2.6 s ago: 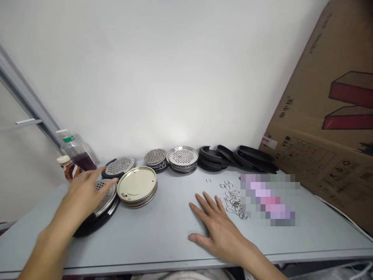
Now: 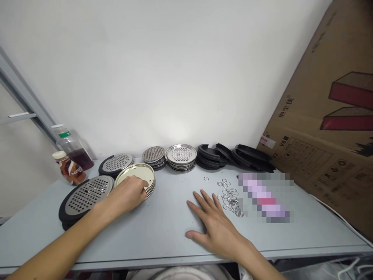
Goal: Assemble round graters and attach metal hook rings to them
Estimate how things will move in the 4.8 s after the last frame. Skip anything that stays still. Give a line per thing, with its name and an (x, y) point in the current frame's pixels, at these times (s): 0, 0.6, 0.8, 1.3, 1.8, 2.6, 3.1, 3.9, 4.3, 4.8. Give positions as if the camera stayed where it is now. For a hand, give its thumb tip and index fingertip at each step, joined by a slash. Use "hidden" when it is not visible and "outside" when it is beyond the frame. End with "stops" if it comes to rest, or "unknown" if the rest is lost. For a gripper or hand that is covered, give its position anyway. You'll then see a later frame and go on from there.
shiny gold base plate: (135, 178) (135, 178) (134, 179) (149, 171) (183, 208) stops
small perforated metal disc: (153, 154) (153, 154) (153, 154) (153, 154) (153, 154) (153, 154) (153, 154) (154, 153) (154, 153) (173, 189)
left hand: (140, 190)/(141, 197) (140, 192)/(145, 193) (139, 190)/(145, 191) (152, 192)/(158, 193) (179, 244)/(184, 212) (176, 237)/(179, 207) (176, 242)/(176, 204) (160, 164)/(153, 152) (158, 159)/(151, 153) (170, 203)/(167, 184)

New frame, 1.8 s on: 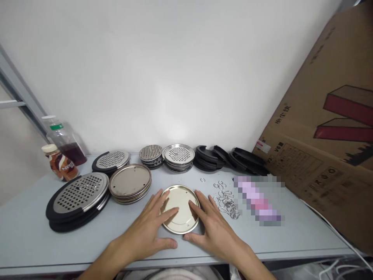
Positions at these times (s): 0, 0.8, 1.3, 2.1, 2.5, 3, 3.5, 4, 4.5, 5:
small perforated metal disc: (150, 152) (150, 152) (150, 152) (152, 152) (152, 152) (170, 189) (175, 212) (176, 210) stops
left hand: (174, 246)/(180, 213) (171, 238)/(175, 208) (170, 243)/(172, 205) (157, 163)/(151, 150) (156, 158)/(149, 151) (167, 203)/(164, 184) (174, 234)/(174, 207) (174, 229)/(175, 201) (173, 225)/(170, 204) (171, 226)/(172, 197)
right hand: (186, 239)/(188, 202) (188, 237)/(188, 203) (190, 238)/(191, 201) (190, 236)/(189, 205) (189, 236)/(189, 206) (189, 236)/(191, 193) (189, 236)/(189, 199) (189, 235)/(188, 202) stops

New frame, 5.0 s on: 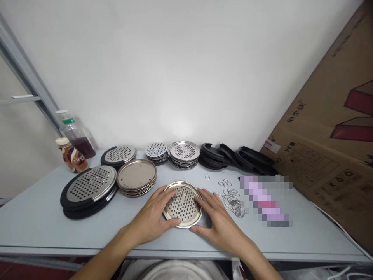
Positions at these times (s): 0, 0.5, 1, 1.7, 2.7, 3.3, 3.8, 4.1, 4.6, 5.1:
perforated silver lid: (184, 150) (184, 150) (184, 150) (184, 150) (184, 150) (184, 150) (207, 158) (189, 193) (185, 201) (187, 200)
left hand: (176, 220)/(177, 192) (177, 220)/(178, 195) (178, 221)/(178, 194) (178, 220)/(178, 194) (177, 220)/(178, 193) (176, 227)/(174, 187) (176, 231)/(170, 183) (174, 230)/(165, 179) (174, 230)/(169, 183) (172, 223)/(171, 186)
right hand: (193, 229)/(193, 198) (193, 229)/(193, 200) (193, 228)/(193, 198) (193, 228)/(192, 197) (197, 196)/(195, 181) (193, 154)/(191, 158) (227, 164)/(225, 164) (211, 187)/(211, 191) (203, 193)/(200, 189) (204, 197)/(202, 188)

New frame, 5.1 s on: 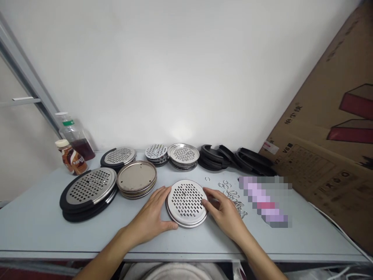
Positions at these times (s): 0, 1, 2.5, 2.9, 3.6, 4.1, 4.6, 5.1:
black plastic casing: (256, 158) (256, 158) (256, 158) (256, 158) (256, 158) (256, 158) (259, 157) (233, 180)
left hand: (173, 225)/(172, 188) (173, 228)/(175, 192) (174, 226)/(179, 194) (173, 226)/(178, 193) (173, 226)/(179, 195) (174, 227)/(179, 195) (175, 228)/(179, 195) (172, 229)/(177, 198)
right hand: (204, 199)/(202, 189) (197, 227)/(198, 196) unknown

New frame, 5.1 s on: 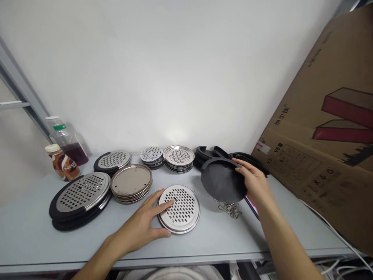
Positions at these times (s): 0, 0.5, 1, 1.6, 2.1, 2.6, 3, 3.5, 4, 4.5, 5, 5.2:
shiny gold base plate: (178, 212) (178, 212) (179, 208) (178, 210) (180, 210) (178, 211) (179, 209) (180, 209) (181, 210) (183, 202) hidden hidden
perforated silver lid: (178, 207) (178, 207) (179, 204) (177, 205) (180, 205) (179, 206) (180, 204) (180, 204) (180, 205) (183, 195) hidden hidden
black plastic casing: (224, 180) (205, 184) (195, 201) (195, 207) (190, 206) (188, 206) (187, 207) (185, 207) (185, 208) (187, 202) (183, 198) (181, 206)
left hand: (167, 233)/(172, 201) (169, 236)/(172, 200) (165, 229)/(171, 198) (170, 229)/(173, 202) (172, 230)/(177, 204) (169, 229)/(166, 190) (170, 226)/(165, 187) (171, 225)/(166, 187) (168, 232)/(173, 195) (168, 225)/(163, 184) (166, 226)/(170, 191) (167, 229)/(170, 195)
right hand: (237, 167)/(234, 159) (218, 178)/(218, 168) (203, 188)/(202, 187) (210, 233)/(198, 187) (203, 234)/(192, 195) (204, 228)/(196, 186) (201, 228)/(194, 185) (198, 233)/(191, 188) (187, 241)/(187, 195) (194, 219)/(192, 192) (203, 199)/(198, 183) (199, 202)/(196, 187)

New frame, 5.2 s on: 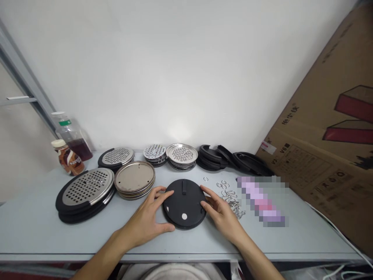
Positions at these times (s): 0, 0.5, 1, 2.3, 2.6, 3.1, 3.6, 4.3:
black plastic casing: (184, 204) (182, 207) (182, 208) (184, 208) (184, 208) (184, 208) (183, 213) (182, 213)
left hand: (169, 226)/(173, 192) (170, 229)/(173, 197) (171, 231)/(175, 196) (169, 232)/(175, 197) (169, 233)/(175, 199) (191, 203)/(192, 190) (200, 194)/(200, 193) (204, 186)/(203, 182)
right hand: (202, 200)/(199, 186) (199, 206)/(193, 196) (199, 206)/(193, 196) (212, 194)/(201, 187) (216, 195)/(205, 187) (215, 196)/(210, 194) (214, 190)/(211, 190) (213, 187)/(205, 187)

